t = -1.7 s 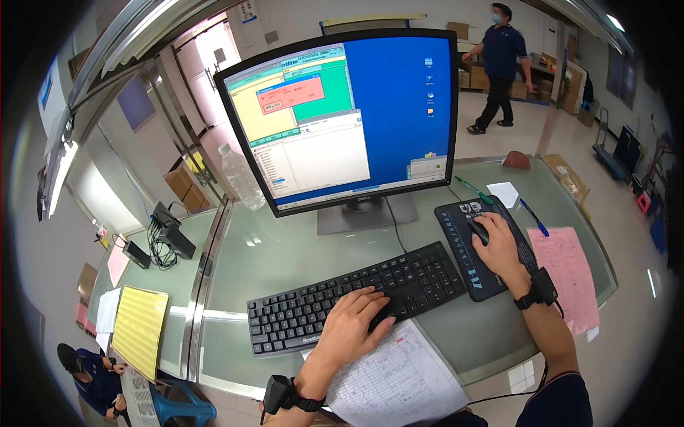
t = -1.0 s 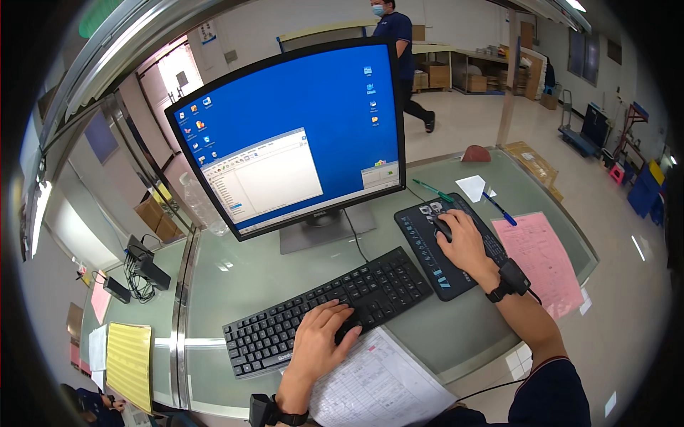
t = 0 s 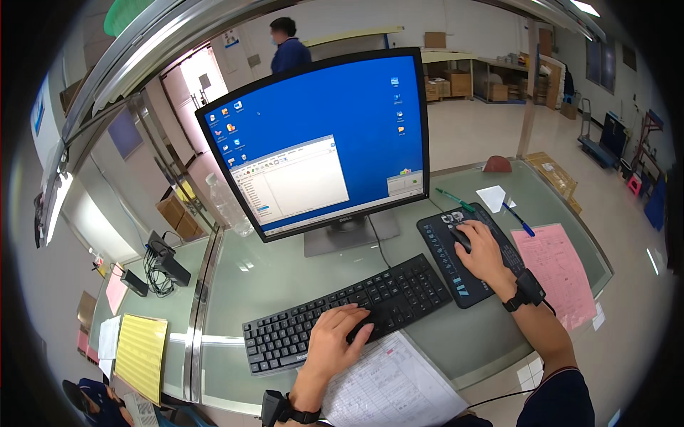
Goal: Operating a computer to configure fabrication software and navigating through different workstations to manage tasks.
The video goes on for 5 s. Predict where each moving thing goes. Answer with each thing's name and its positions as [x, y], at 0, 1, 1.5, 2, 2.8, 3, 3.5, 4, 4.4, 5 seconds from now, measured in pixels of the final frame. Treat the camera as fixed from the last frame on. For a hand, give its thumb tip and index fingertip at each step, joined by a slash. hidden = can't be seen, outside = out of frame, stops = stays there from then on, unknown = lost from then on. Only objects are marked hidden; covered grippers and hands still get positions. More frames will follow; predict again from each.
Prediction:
left hand: [369, 326]/[365, 313] [340, 314]/[342, 311] [345, 316]/[346, 314] [340, 313]/[341, 310] [361, 318]/[357, 306] [375, 329]/[369, 309] [378, 329]/[370, 306] [378, 330]/[370, 310] stops
right hand: [459, 245]/[461, 228] [457, 245]/[458, 227] [458, 246]/[459, 228] [432, 308]/[433, 289] [422, 299]/[418, 284] [421, 287]/[420, 272] [460, 244]/[462, 224] stops

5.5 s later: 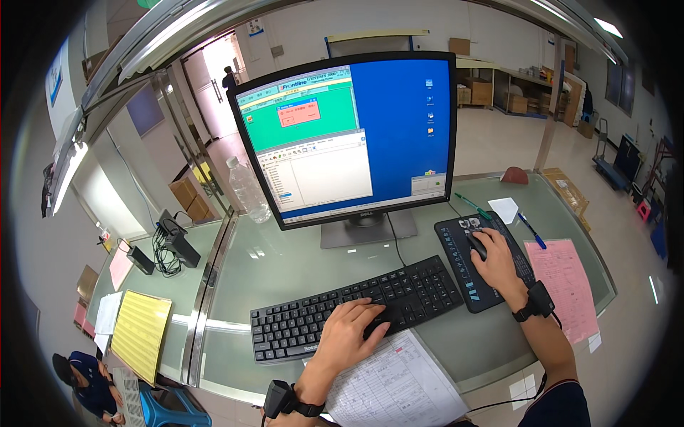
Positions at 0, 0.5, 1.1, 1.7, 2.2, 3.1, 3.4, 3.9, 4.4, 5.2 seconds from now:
left hand: [385, 326]/[381, 308] [375, 317]/[373, 304] [299, 426]/[295, 414] [332, 381]/[329, 361] [444, 425]/[435, 420] unknown
right hand: [475, 253]/[477, 233] [473, 252]/[475, 233] [476, 351]/[480, 327] [426, 361]/[433, 348] [514, 396]/[501, 389] unknown

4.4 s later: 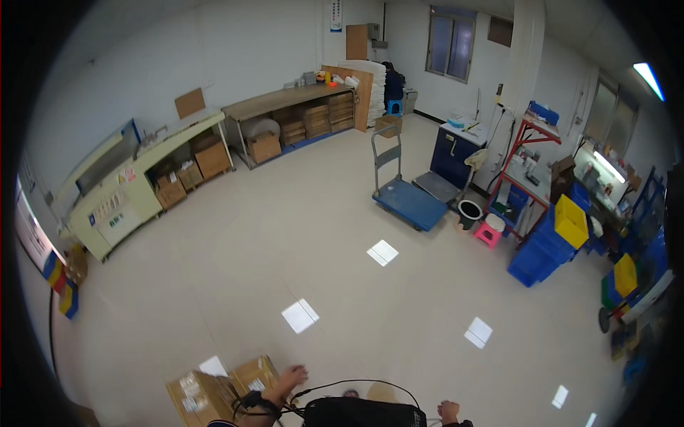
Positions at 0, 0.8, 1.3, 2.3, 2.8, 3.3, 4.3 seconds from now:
left hand: [293, 368]/[297, 367] [274, 285]/[273, 289] [271, 157]/[273, 160] [321, 117]/[320, 120] [346, 122]/[345, 124] [358, 110]/[356, 110] [383, 98]/[383, 98]
right hand: [434, 400]/[433, 402] [381, 243]/[383, 246] [324, 200]/[327, 205] [373, 151]/[372, 152] [395, 141]/[394, 143] [416, 130]/[415, 130] [402, 62]/[400, 63]

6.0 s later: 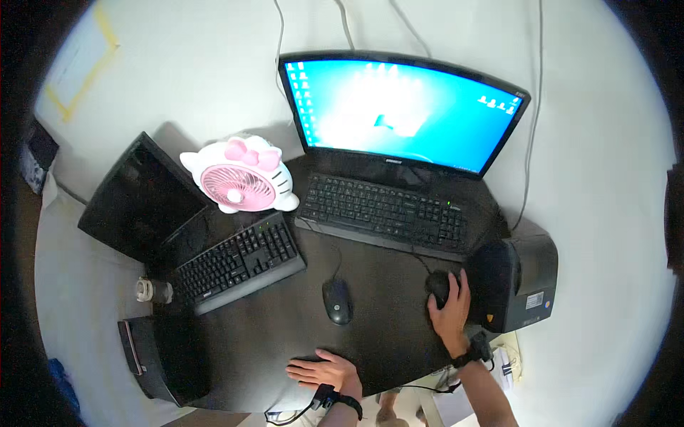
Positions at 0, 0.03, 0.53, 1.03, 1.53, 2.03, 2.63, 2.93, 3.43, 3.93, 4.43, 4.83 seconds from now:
black wired mouse: [438, 287] [437, 284] [436, 304] [435, 302] stops
right hand: [430, 298]/[449, 277] [431, 296]/[449, 274] [431, 316]/[439, 297] [429, 315]/[432, 299] [429, 313]/[432, 297] [429, 311]/[432, 295] stops

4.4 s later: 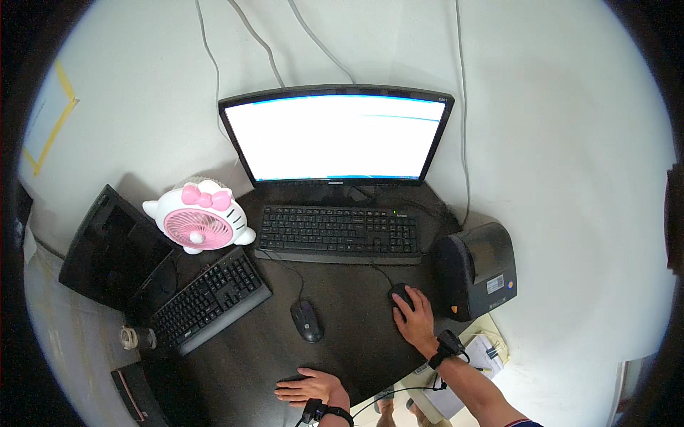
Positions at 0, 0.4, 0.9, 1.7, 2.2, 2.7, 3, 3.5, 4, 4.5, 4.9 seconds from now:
right hand: [396, 312]/[394, 295] [396, 312]/[394, 296] [396, 313]/[394, 298] [388, 263]/[402, 245] [383, 262]/[391, 245] [382, 255]/[391, 236] [386, 260]/[396, 240] [392, 260]/[403, 239] [347, 252]/[359, 222] [349, 249]/[363, 223] [383, 264]/[394, 245]

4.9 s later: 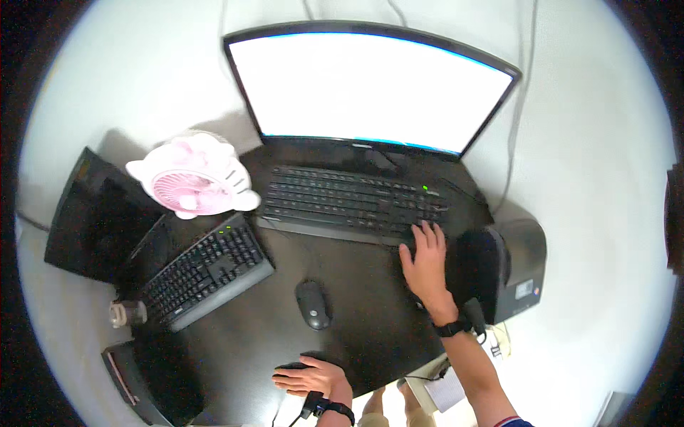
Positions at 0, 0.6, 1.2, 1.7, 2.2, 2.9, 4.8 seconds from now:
right hand: [403, 246]/[417, 226] [410, 247]/[424, 225] [403, 237]/[418, 215] [418, 296]/[430, 273] [417, 305]/[420, 291] [416, 303]/[418, 289] [404, 298]/[411, 282]

